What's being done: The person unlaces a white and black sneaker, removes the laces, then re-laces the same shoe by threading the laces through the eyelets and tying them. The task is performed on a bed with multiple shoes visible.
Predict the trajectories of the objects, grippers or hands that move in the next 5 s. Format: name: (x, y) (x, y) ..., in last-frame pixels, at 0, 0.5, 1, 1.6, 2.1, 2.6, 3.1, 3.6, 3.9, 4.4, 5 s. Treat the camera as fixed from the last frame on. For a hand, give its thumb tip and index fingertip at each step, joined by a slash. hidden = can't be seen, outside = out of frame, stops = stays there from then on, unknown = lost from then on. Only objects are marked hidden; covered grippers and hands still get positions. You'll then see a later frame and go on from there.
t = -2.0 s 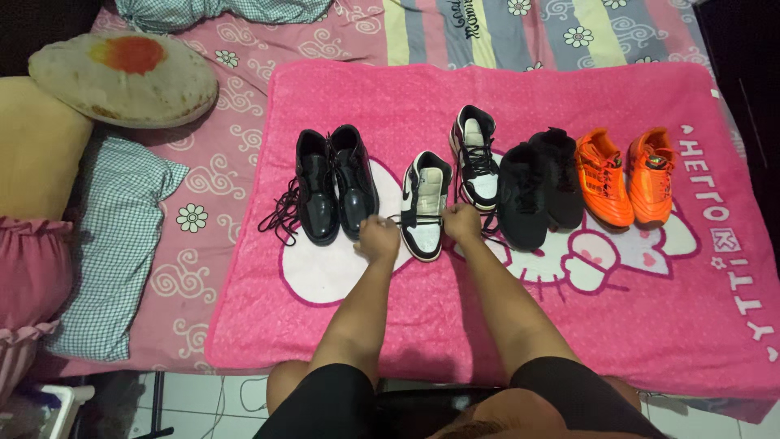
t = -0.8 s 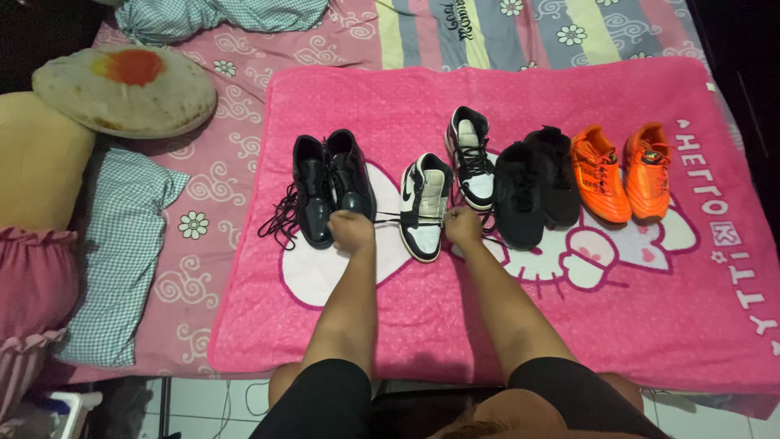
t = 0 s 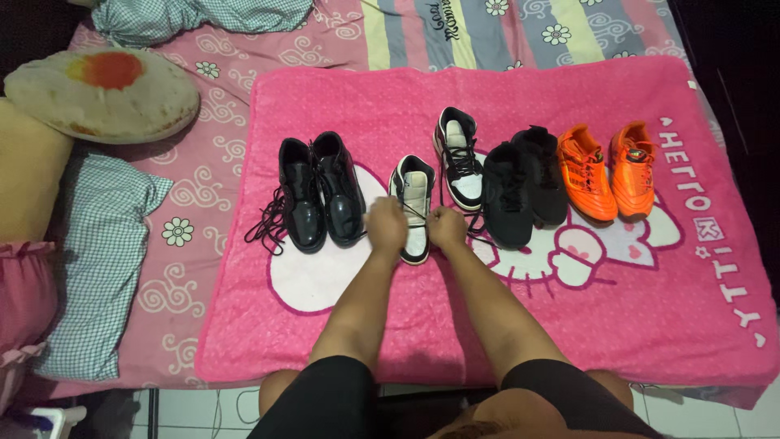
black shoelace: (412, 215) (385, 225) (377, 225) (392, 222) (421, 225) (436, 220) (443, 222) (439, 217) (451, 219) (433, 221) (447, 218)
left hand: (396, 205)/(397, 204) (322, 216)/(308, 207) (426, 223)/(425, 223) (360, 197)/(360, 197) (395, 225)/(363, 201) (419, 245)/(388, 231) (420, 245)/(397, 214) (419, 247)/(400, 211) stops
right hand: (430, 216)/(433, 216) (431, 217)/(435, 216) (435, 216)/(439, 218) (441, 215)/(443, 217) (427, 227)/(433, 225) (456, 209)/(463, 209) (495, 191)/(497, 177) (463, 204)/(466, 206) (509, 182)/(516, 172) (443, 217)/(446, 220) (479, 203)/(496, 176)

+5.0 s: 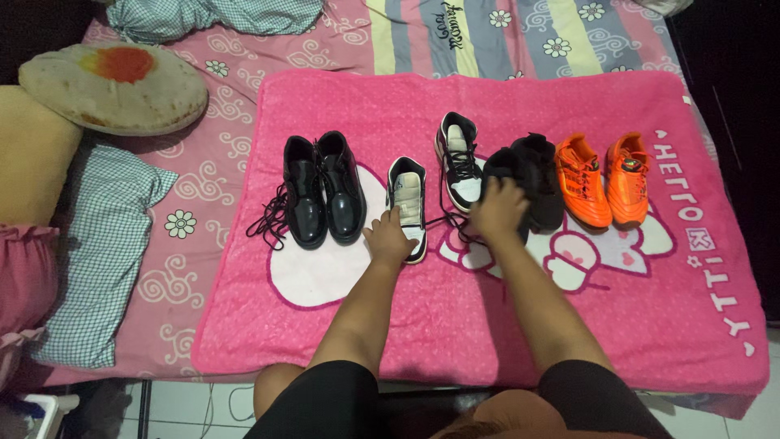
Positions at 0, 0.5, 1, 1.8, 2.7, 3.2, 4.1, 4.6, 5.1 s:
black shoelace: (446, 218) (454, 207) (457, 207) (447, 132) (520, 134) (452, 208) (405, 184) (427, 126) (392, 175)
left hand: (417, 245)/(397, 207) (415, 242)/(391, 205) (446, 225)/(425, 194) (430, 115)/(432, 125) (474, 82)/(456, 100) (426, 8)/(442, 28) (372, 178)/(349, 137) (423, 169)/(438, 176) (401, 130)/(403, 146)
right hand: (477, 204)/(494, 179) (453, 207)/(455, 210) (475, 164)/(461, 171) (523, 196)/(543, 176) (575, 133)/(555, 154) (433, 208)/(423, 212) (432, 131)/(415, 139) (462, 31)/(447, 41) (401, 169)/(395, 155)

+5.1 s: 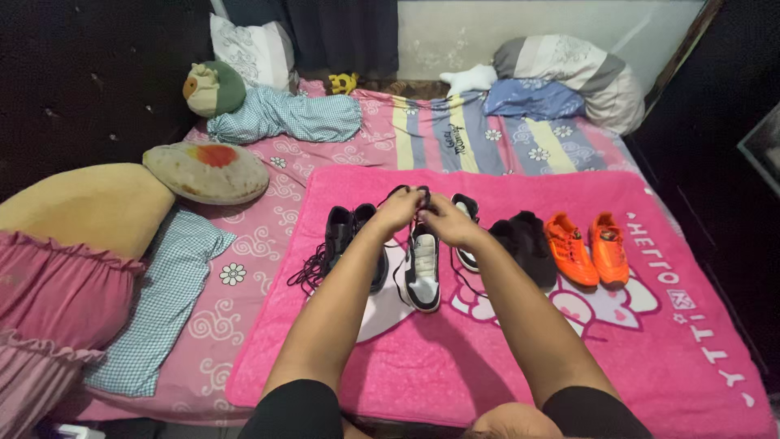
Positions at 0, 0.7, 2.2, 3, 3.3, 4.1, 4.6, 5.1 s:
white and black sneaker: (423, 267) (423, 267) (433, 264) (425, 261) (421, 258) (421, 255) (419, 252) (418, 247)
white and black sneaker: (467, 226) (467, 226) (467, 226) (464, 228) (465, 228) (452, 264) stops
black shoelace: (414, 213) (392, 175) (411, 227) stops
left hand: (420, 190)/(420, 203) (386, 189)/(389, 191) (428, 273)/(405, 255) (411, 243)/(408, 250) (415, 249)/(404, 247) (429, 275)/(415, 256) (435, 286)/(430, 278) (452, 257)/(456, 250)
right hand: (420, 214)/(416, 205) (405, 179)/(409, 180) (454, 256)/(461, 261) (458, 267)/(469, 236) (458, 251)/(462, 234) (449, 284)/(451, 272) (447, 300)/(462, 282) (458, 252)/(462, 259)

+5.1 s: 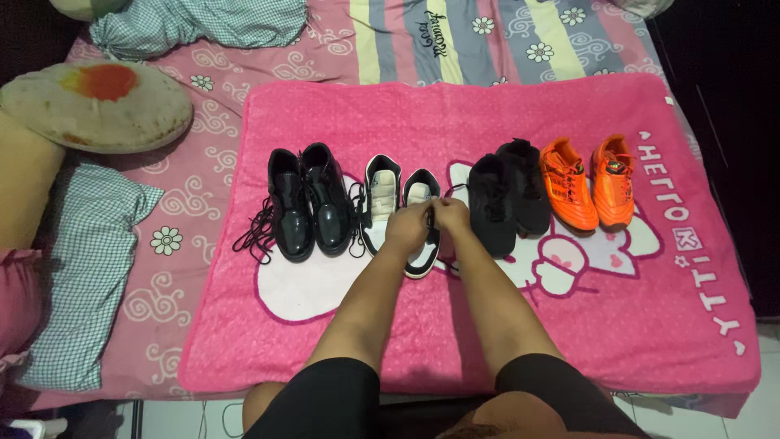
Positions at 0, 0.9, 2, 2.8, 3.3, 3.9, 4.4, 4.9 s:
black shoelace: (430, 217) (423, 223) (416, 219) (418, 225) (409, 221) (419, 226) stops
left hand: (424, 213)/(429, 201) (410, 205)/(409, 208) (382, 199)/(380, 190) (338, 187)/(338, 185) (414, 242)/(402, 223) (414, 249)/(404, 235) stops
right hand: (433, 197)/(439, 202) (443, 203)/(444, 213) (440, 204)/(443, 214) (442, 208)/(444, 214) (416, 220)/(420, 211) (431, 223)/(439, 222) (428, 219)/(440, 222) (435, 210)/(443, 221)

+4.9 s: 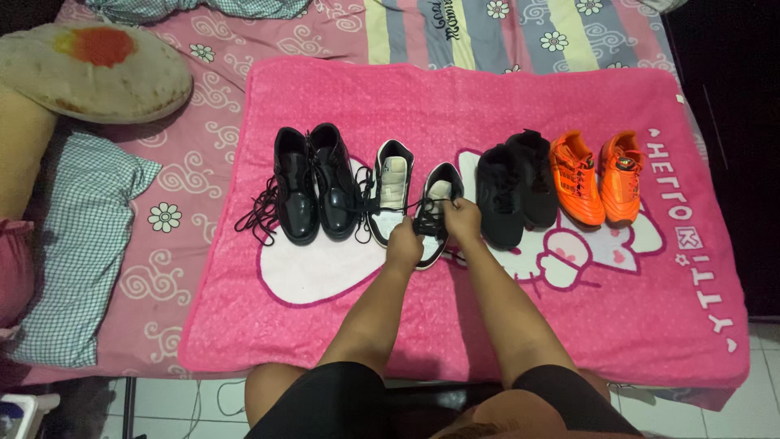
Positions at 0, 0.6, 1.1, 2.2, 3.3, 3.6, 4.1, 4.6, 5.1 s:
black shoelace: (429, 216) (437, 210) (434, 205) (429, 216) (424, 213) (437, 209) (445, 218) stops
left hand: (421, 235)/(412, 220) (429, 206)/(427, 203) (429, 204)/(422, 206) (434, 238)/(425, 213) (426, 242)/(425, 223) (429, 240)/(428, 225) (428, 238)/(422, 220) (438, 215)/(435, 216) (441, 216)/(443, 213)
right hand: (444, 199)/(451, 211) (445, 198)/(447, 204) (448, 198)/(451, 203) (434, 203)/(438, 205) (433, 205)/(434, 199) (450, 191)/(454, 194) (523, 207)/(524, 213) (456, 204)/(466, 209) (453, 195)/(456, 207)

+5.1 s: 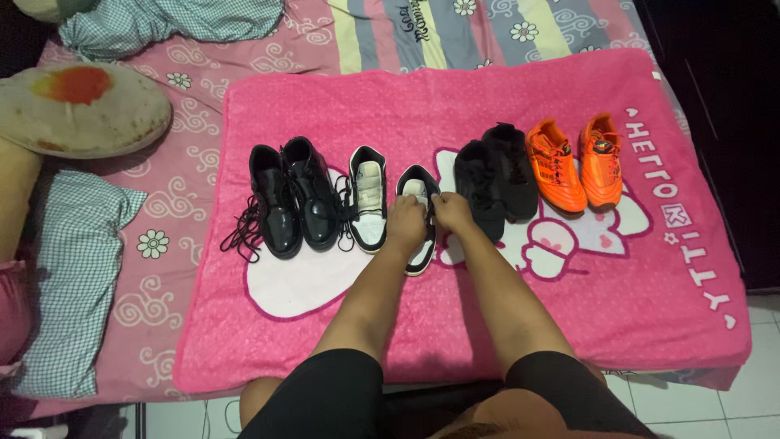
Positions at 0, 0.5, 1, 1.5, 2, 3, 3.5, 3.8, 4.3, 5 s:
black shoelace: (430, 218) (414, 220) (410, 210) (409, 218) (426, 220) (423, 224) (408, 222) stops
left hand: (421, 217)/(423, 213) (404, 211)/(398, 209) (382, 182)/(370, 190) (370, 200)/(365, 187) (416, 215)/(421, 213) (410, 213)/(414, 209) (322, 195)/(321, 192) (357, 208)/(337, 194) (401, 217)/(396, 222) (398, 216)/(395, 222)
right hand: (434, 194)/(438, 206) (432, 196)/(438, 204) (431, 198)/(436, 204) (429, 199)/(434, 205) (432, 200)/(435, 209) (434, 199)/(435, 211) (434, 198)/(437, 209) (411, 211)/(415, 205) (411, 213)/(413, 211) (413, 214)/(411, 211)

